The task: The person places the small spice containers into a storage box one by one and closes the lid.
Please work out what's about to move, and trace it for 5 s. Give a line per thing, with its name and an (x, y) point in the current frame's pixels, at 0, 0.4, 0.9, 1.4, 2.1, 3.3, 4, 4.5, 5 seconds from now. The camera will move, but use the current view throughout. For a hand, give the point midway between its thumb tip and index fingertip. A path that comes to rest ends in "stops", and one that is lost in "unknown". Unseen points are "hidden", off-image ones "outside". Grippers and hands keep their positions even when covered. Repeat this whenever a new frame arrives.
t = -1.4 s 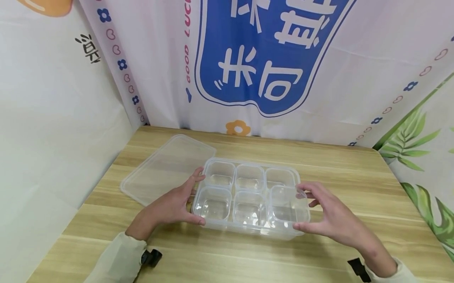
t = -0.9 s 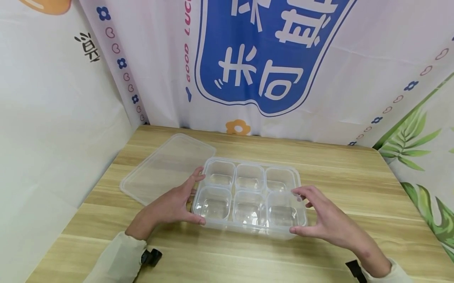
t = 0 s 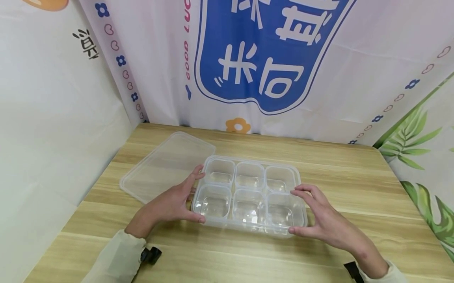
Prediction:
translucent rectangular box lid: (169, 170) (169, 170) (169, 170) (169, 170) (169, 170) (171, 171) (173, 166) (173, 161) (182, 149)
left hand: (198, 192) (198, 192) (198, 193) (193, 179) (149, 159) (146, 167) (141, 151) (139, 144) (146, 140)
right hand: (283, 210) (287, 203) (289, 202) (290, 203) (290, 203) (291, 202) (290, 202) (291, 202) (292, 198)

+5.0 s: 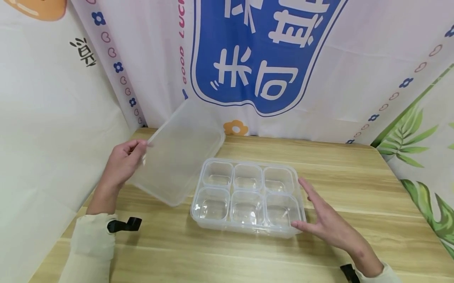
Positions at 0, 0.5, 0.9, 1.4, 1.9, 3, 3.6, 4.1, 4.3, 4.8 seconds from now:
translucent rectangular box lid: (178, 153) (190, 135) (200, 125) (221, 125) (243, 157) (252, 187) (251, 192) stops
left hand: (143, 145) (152, 141) (161, 138) (179, 145) (200, 173) (214, 218) (217, 221) (218, 223) (219, 218) (222, 179)
right hand: (289, 199) (294, 185) (284, 171) (277, 150) (283, 143) (288, 175) (293, 183) (291, 185) (291, 186) (290, 179)

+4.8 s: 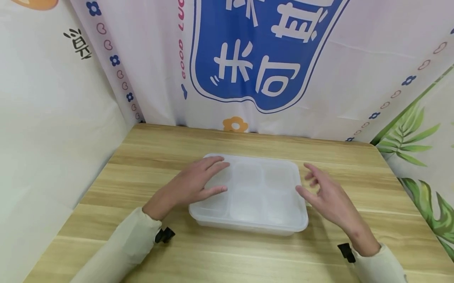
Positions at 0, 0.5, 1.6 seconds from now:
left hand: (222, 177) (232, 179) (234, 183)
right hand: (291, 177) (260, 185) unknown

